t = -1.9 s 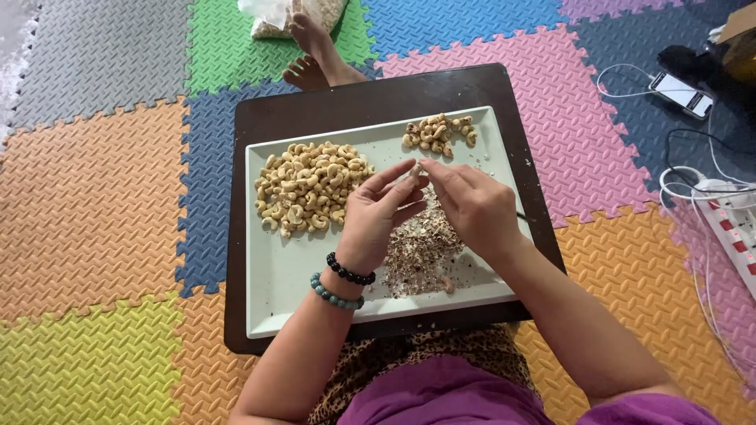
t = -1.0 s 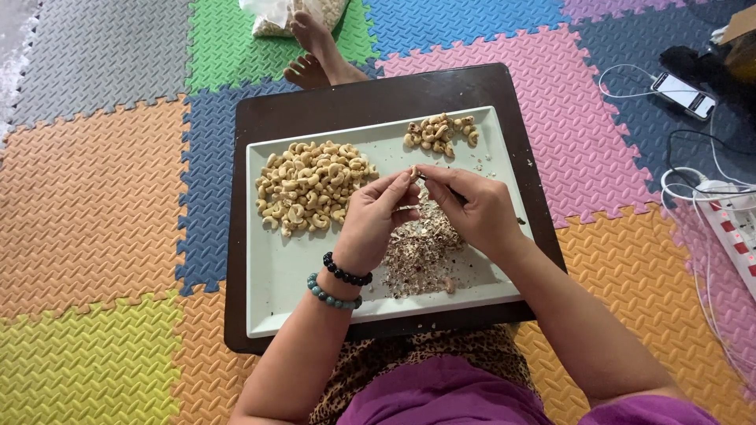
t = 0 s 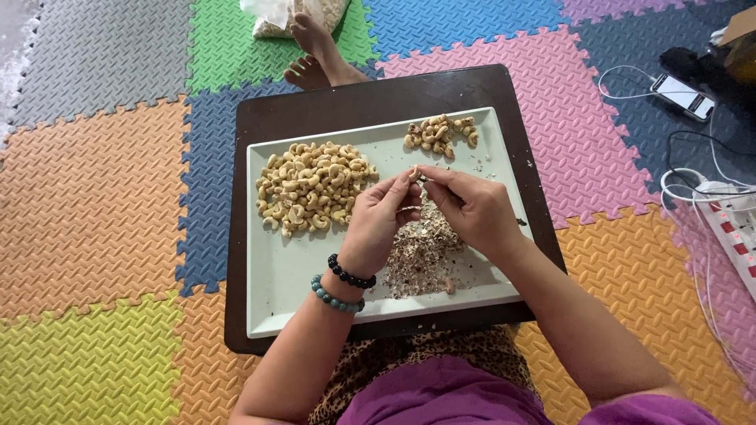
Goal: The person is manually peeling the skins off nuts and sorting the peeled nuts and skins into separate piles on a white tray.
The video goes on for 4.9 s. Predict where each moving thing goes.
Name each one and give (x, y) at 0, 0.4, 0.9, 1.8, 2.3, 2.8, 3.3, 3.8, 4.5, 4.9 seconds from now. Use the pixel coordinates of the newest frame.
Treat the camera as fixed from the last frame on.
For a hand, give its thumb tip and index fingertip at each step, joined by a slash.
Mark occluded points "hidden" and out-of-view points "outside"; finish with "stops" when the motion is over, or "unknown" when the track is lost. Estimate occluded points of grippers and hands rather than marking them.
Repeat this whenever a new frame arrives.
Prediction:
small black-handled peeling knife: (458, 197) (458, 196) (458, 198) (459, 193) (485, 160) (518, 155) (456, 167) (454, 188) (456, 196) (453, 197)
cashew nut: (415, 172) (414, 173) (416, 175) (412, 179) (399, 175) (345, 174) hidden hidden hidden hidden
left hand: (404, 177)/(418, 175) (402, 180)/(414, 173) (403, 181)/(416, 175) (400, 175)/(420, 185) (388, 171)/(405, 181) (365, 155)/(352, 170) (420, 183)/(420, 164) (402, 174)/(404, 157) (411, 184)/(408, 160) (411, 187)/(405, 163)
right hand: (430, 184)/(422, 169) (429, 183)/(422, 170) (428, 185)/(423, 173) (434, 184)/(425, 177) (463, 153)/(451, 145) (483, 142)/(472, 103) (423, 169)/(435, 122) (422, 184)/(417, 166) (422, 185)/(416, 173) (419, 186)/(414, 178)

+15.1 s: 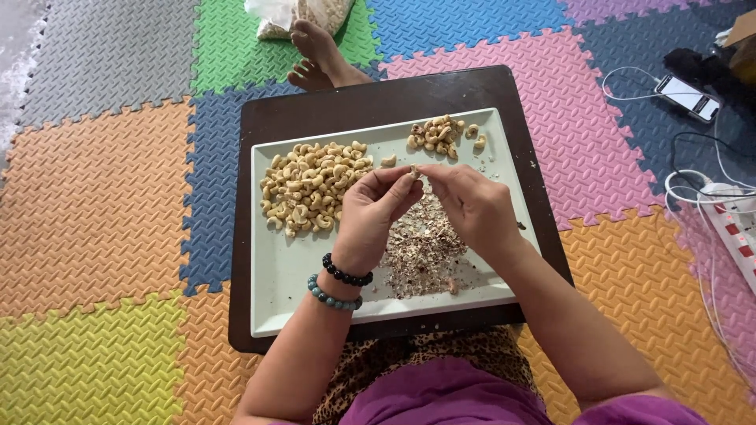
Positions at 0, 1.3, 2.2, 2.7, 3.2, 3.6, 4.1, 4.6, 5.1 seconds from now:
small black-handled peeling knife: (461, 197) (455, 200) (458, 201) (456, 202) (472, 200) (461, 190) (458, 196) (470, 180) (476, 171)
left hand: (407, 179)/(407, 172) (399, 175)/(401, 166) (402, 177)/(408, 167) (401, 180)/(408, 172) (398, 179)/(407, 170) (404, 177)/(406, 163) (414, 182)/(408, 171) (393, 168)/(402, 160) (385, 166)/(398, 174)
right hand: (433, 177)/(421, 167) (426, 188)/(413, 178) (424, 193)/(416, 171) (422, 196)/(416, 177) (431, 189)/(408, 170) (430, 180)/(424, 158) (423, 182)/(418, 168) (445, 169)/(436, 151) (452, 159)/(446, 140)

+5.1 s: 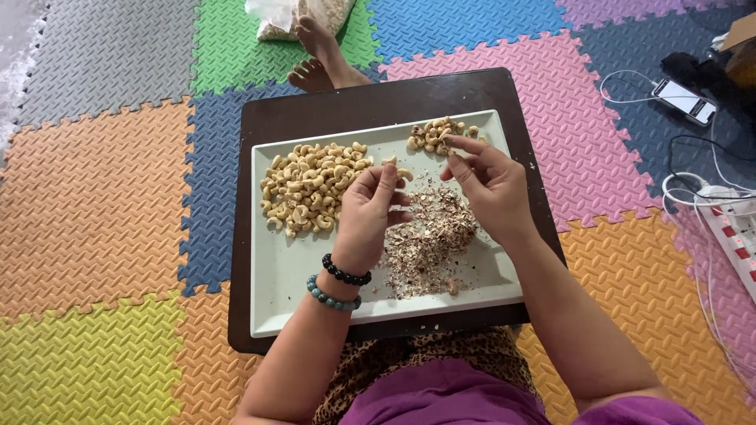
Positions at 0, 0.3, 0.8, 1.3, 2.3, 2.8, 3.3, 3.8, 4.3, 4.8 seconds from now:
small black-handled peeling knife: (477, 172) (464, 189) (459, 192) (457, 190) (509, 126) (521, 155) (467, 178) (461, 194) (472, 194) (459, 195)
cashew nut: (404, 174) (405, 171) (413, 168) (413, 169) (358, 148) hidden hidden hidden hidden hidden
cashew nut: (481, 142) (481, 142) (481, 142) (481, 142) (481, 142) (473, 144) (417, 176) stops
left hand: (387, 167)/(399, 175) (388, 169)/(401, 172) (411, 175)/(413, 159) (411, 179)/(411, 167) (360, 153)/(355, 143) (400, 177)/(401, 160) (411, 183)/(416, 165) (413, 182)/(414, 164) (416, 186)/(416, 173) (412, 183)/(417, 174)
right hand: (453, 160)/(447, 141) (436, 181)/(425, 160) (426, 181)/(421, 161) (427, 181)/(421, 160) (488, 129)/(489, 89) (475, 155)/(469, 113) (427, 186)/(433, 141) (427, 185)/(421, 161) (437, 179)/(420, 162) (428, 184)/(420, 163)

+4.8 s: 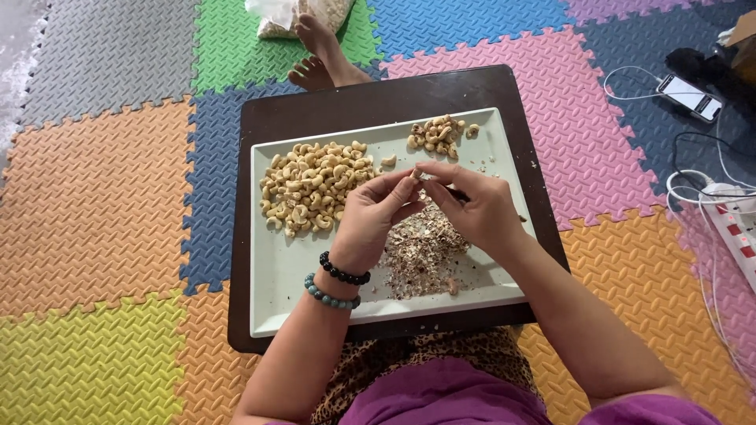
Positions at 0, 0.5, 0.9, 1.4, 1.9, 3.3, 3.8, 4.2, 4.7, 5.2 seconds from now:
small black-handled peeling knife: (458, 194) (461, 194) (469, 196) (467, 198) (462, 197) (462, 194) (460, 195) (464, 190) (459, 198) (491, 162)
right hand: (427, 183)/(419, 161) (431, 181)/(425, 161) (433, 177)/(425, 169) (433, 177)/(425, 170) (427, 182)/(420, 171) (432, 181)/(427, 168) (430, 181)/(421, 170) (429, 177)/(424, 167) (429, 185)/(420, 172) (467, 148)/(461, 131)

